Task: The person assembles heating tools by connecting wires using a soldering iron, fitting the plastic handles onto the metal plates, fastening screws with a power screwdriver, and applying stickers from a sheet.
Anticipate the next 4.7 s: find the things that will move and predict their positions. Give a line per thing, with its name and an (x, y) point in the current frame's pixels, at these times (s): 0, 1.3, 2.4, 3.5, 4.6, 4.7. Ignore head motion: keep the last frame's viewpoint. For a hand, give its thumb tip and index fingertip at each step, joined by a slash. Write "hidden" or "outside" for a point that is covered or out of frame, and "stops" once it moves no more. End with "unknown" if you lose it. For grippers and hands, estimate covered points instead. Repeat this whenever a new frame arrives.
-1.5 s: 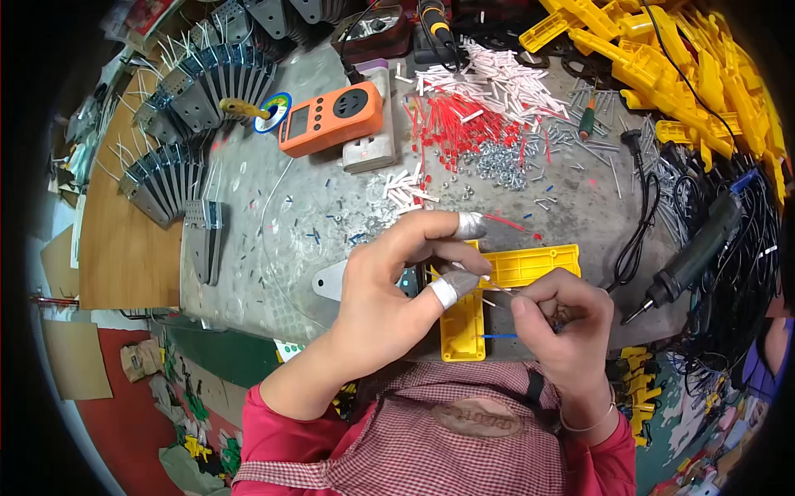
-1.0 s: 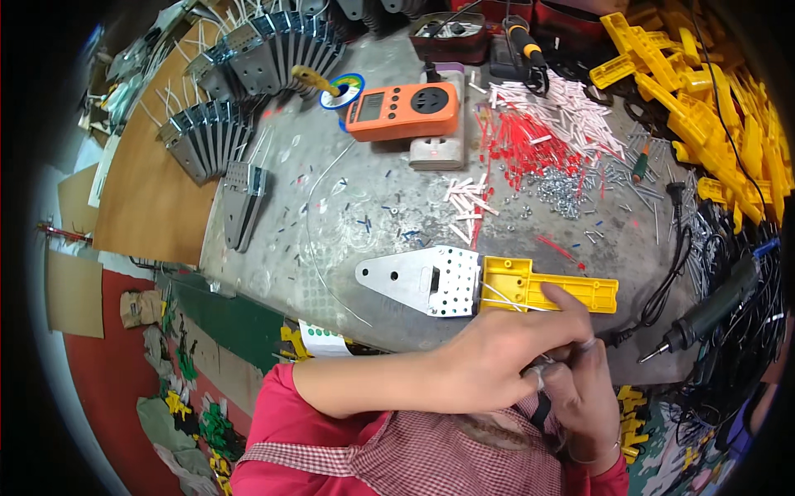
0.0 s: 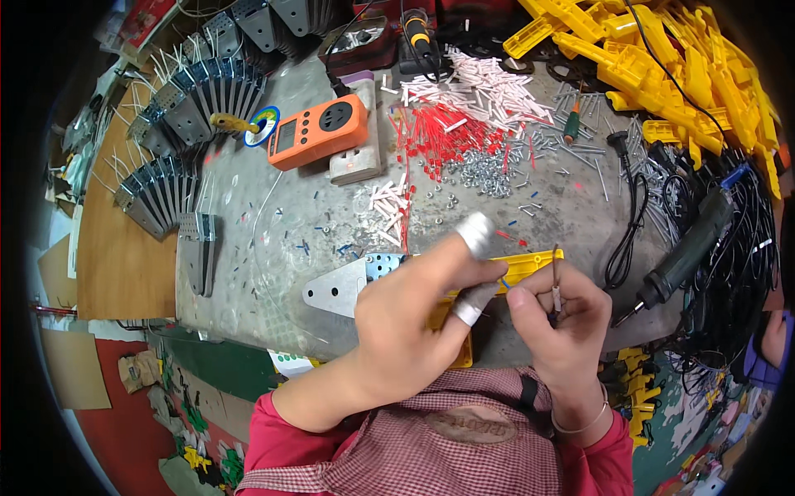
black power cord: (624, 254) (614, 262) (615, 258) (617, 254) (612, 242) (609, 243)
red indicator light wire: (507, 237) (507, 237) (507, 237) (507, 237) (520, 254) (524, 259)
short white insulating sleeve: (494, 280) (504, 317) hidden (537, 373) hidden hidden
left hand: (482, 292)/(473, 224) (502, 330)/(496, 253) (459, 384)/(484, 365) (86, 389)/(113, 400) (458, 242)/(452, 225) (461, 253)/(455, 235)
right hand: (512, 293)/(517, 297) (520, 331)/(525, 316) (499, 376)/(506, 369) (547, 353)/(534, 340) (499, 286)/(519, 282) (500, 277)/(513, 263)

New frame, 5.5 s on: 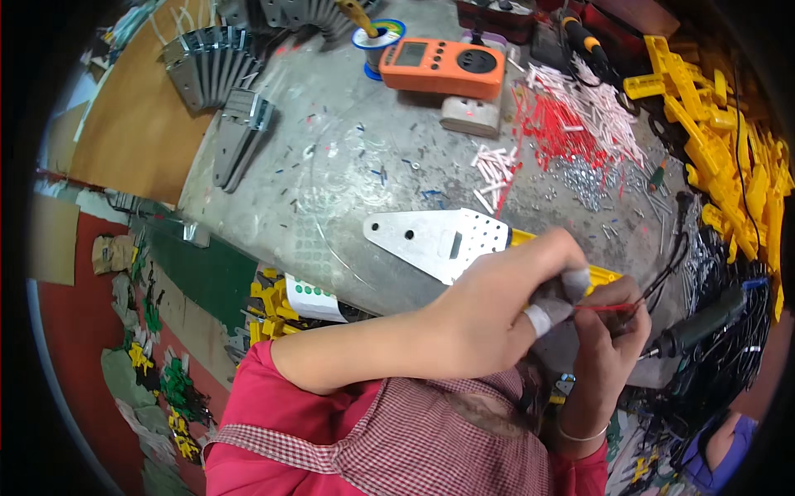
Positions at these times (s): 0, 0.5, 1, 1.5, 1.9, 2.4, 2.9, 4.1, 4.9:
black power cord: (672, 260) (664, 283) (661, 297) (670, 296) (671, 291) (671, 288) (671, 284) (660, 290) (672, 268)
red indicator light wire: (609, 308) (524, 283) (547, 288) (568, 292) (569, 292) (528, 281) (539, 283) (539, 294) (546, 270)
left hand: (553, 307)/(567, 278) (513, 290)/(560, 233) (528, 269)/(583, 212) (539, 289)/(584, 209) (549, 286)/(599, 220) (549, 293)/(582, 206) (543, 293)/(586, 203) (526, 309)/(600, 228) (529, 278)/(558, 235)
right hand: (579, 305)/(593, 300) (574, 311)/(580, 298) (562, 322)/(568, 311) (577, 302)/(584, 289) (591, 299)/(594, 293) (587, 295)/(591, 297) (573, 300)/(574, 292) (559, 315)/(570, 307) (586, 314)/(595, 297)

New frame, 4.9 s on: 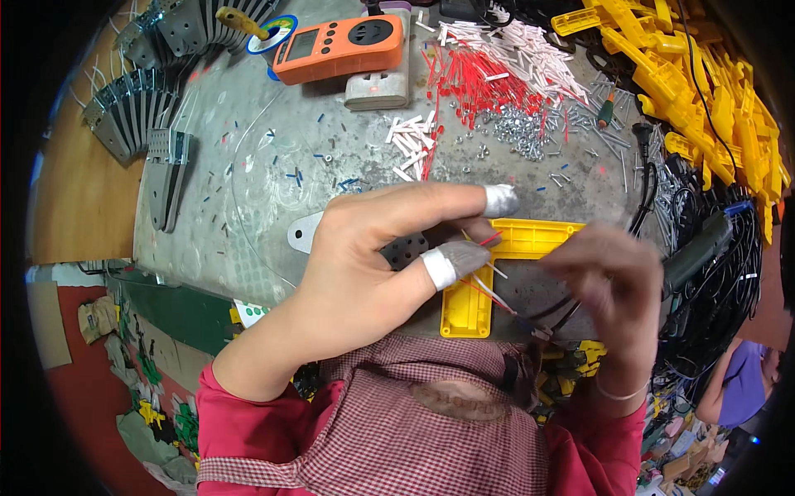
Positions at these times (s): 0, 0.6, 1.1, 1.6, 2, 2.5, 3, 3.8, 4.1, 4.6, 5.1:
black power cord: (641, 213) (640, 235) (640, 235) (640, 235) (639, 248) (639, 249) (640, 247) (638, 244) (629, 238) (631, 237) (625, 227)
red indicator light wire: (488, 242) (488, 264) (511, 248) (511, 259) (507, 266) (505, 270) (506, 271) hidden hidden hidden hidden
strand of solder wire: (232, 180) (232, 180) (232, 180) (232, 180) (232, 180) (232, 180) (232, 180) (232, 180) (232, 180) (232, 180) (232, 205)
left hand: (466, 257)/(490, 201) (458, 244)/(515, 173) (476, 248)/(516, 149) (480, 252)/(528, 159) (487, 261)/(528, 174) (485, 262)/(529, 178) (479, 267)/(520, 173) (489, 282)/(575, 234) (479, 268)/(531, 169) (478, 273)/(540, 184) (485, 283)/(561, 234)
right hand: (546, 282)/(554, 261) (520, 282)/(517, 264) (534, 252)/(533, 238) (523, 266)/(538, 257) (531, 306)/(542, 294) (515, 303)/(523, 285) (528, 278)/(527, 249) (519, 261)/(513, 276) (526, 272)/(529, 265) (517, 281)/(521, 278) (517, 294)/(510, 269)

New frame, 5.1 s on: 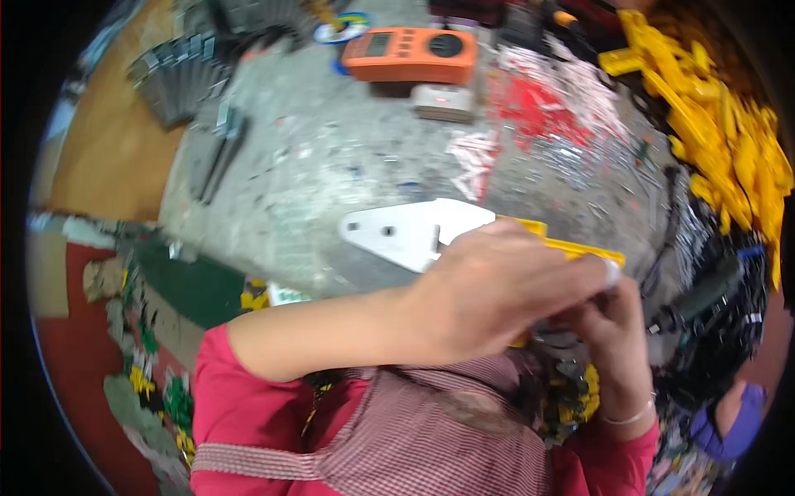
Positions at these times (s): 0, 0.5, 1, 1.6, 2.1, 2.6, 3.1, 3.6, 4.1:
black power cord: (661, 254) (663, 272) stops
black and orange soldering iron: (565, 19) (565, 19) (571, 22) (717, 285) (700, 284) (702, 283) (710, 326) (697, 319) (697, 321)
strand of solder wire: (294, 183) (288, 203) (292, 122) (406, 143) (431, 154) (442, 146) (422, 181) (425, 175) (407, 174)
left hand: (534, 292)/(611, 254) (319, 299)/(347, 272) (397, 233)/(414, 195) (511, 265)/(536, 236) (531, 273)/(564, 240) (544, 278)/(572, 238) (483, 302)/(535, 268) (507, 300)/(559, 267) (498, 290)/(555, 248)
right hand: (556, 307)/(553, 283) (633, 266)/(616, 259) (562, 40)/(563, 0) (781, 250)/(755, 243) (752, 249)/(727, 257) (750, 250)/(724, 256) (760, 299)/(739, 296) (747, 289)/(725, 289) (746, 292)/(724, 291)

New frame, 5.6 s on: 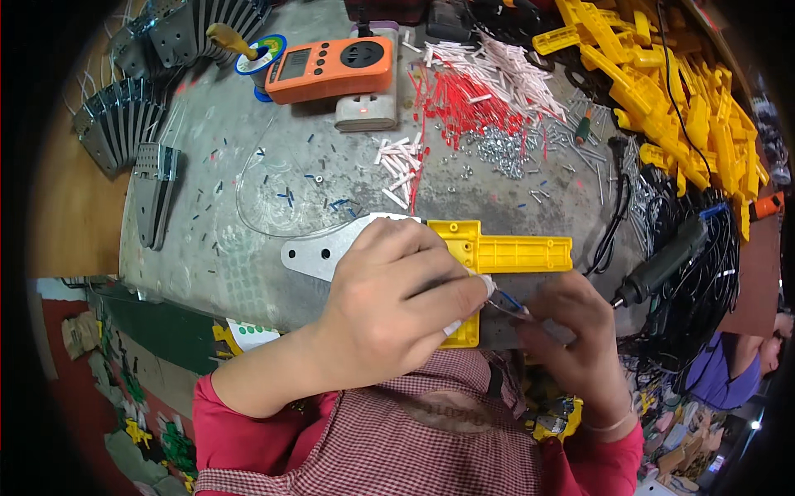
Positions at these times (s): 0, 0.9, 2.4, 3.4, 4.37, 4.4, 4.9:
red indicator light wire: hidden (467, 302) hidden (451, 288) (457, 280) stops
short white insulating sleeve: (515, 310) (506, 306) (483, 317) (461, 316) stops
green-handled screwdriver: (584, 125) (584, 125) (584, 125) (679, 242) (581, 304) (575, 307) (538, 298)
left hand: (452, 307)/(474, 284) (441, 316)/(453, 295) (455, 316)/(474, 303) (422, 295)/(433, 286) (449, 287)/(456, 281) (446, 290)/(451, 284) (435, 290)/(442, 288)
right hand: (517, 334)/(529, 317) (490, 330)/(494, 307) (475, 351)/(489, 335) (680, 245)/(661, 236) (724, 303)/(668, 321) (723, 297)/(666, 318) (702, 277)/(627, 315)

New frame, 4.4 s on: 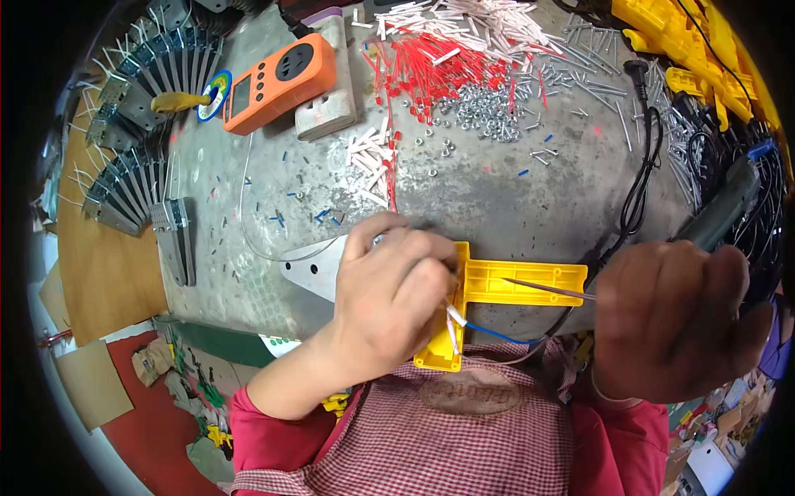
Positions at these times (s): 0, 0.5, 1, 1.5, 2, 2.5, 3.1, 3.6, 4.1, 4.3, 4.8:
yellow T-shaped handle shell: (475, 283) (475, 283) (438, 263) (457, 244) (470, 276) (476, 273) (484, 277) (489, 261) (473, 268) stops
perforated metal heating plate: (317, 267) (317, 267) (326, 261) (288, 206) (349, 271) (349, 269) (346, 267) (349, 263) (333, 266) (357, 245) (351, 255)
black power cord: (631, 217) (631, 217) (631, 217) (631, 217) (631, 217) (615, 206) (637, 262) (658, 242) (647, 239) (668, 221) (633, 250)
green-handled screwdriver: (590, 296) (544, 286) (539, 330) (590, 201) (605, 124) stops
left hand: (441, 284)/(438, 282) (434, 283)/(431, 286) (439, 273)/(417, 243) (618, 350)/(622, 305) (458, 350)/(466, 303) (453, 341)/(456, 307) (451, 323)/(464, 292) (452, 323)/(483, 289) (443, 331)/(494, 287) (442, 328)/(483, 284) (444, 328)/(483, 288)
right hand: (774, 312)/(698, 330) (750, 283)/(642, 327) (509, 332)/(481, 352) (497, 353)/(499, 321) (522, 275)/(488, 253) (575, 298)/(549, 259) (585, 309)/(604, 282) (584, 283)/(591, 274) (568, 293)/(571, 276) (618, 270)/(622, 248) unknown

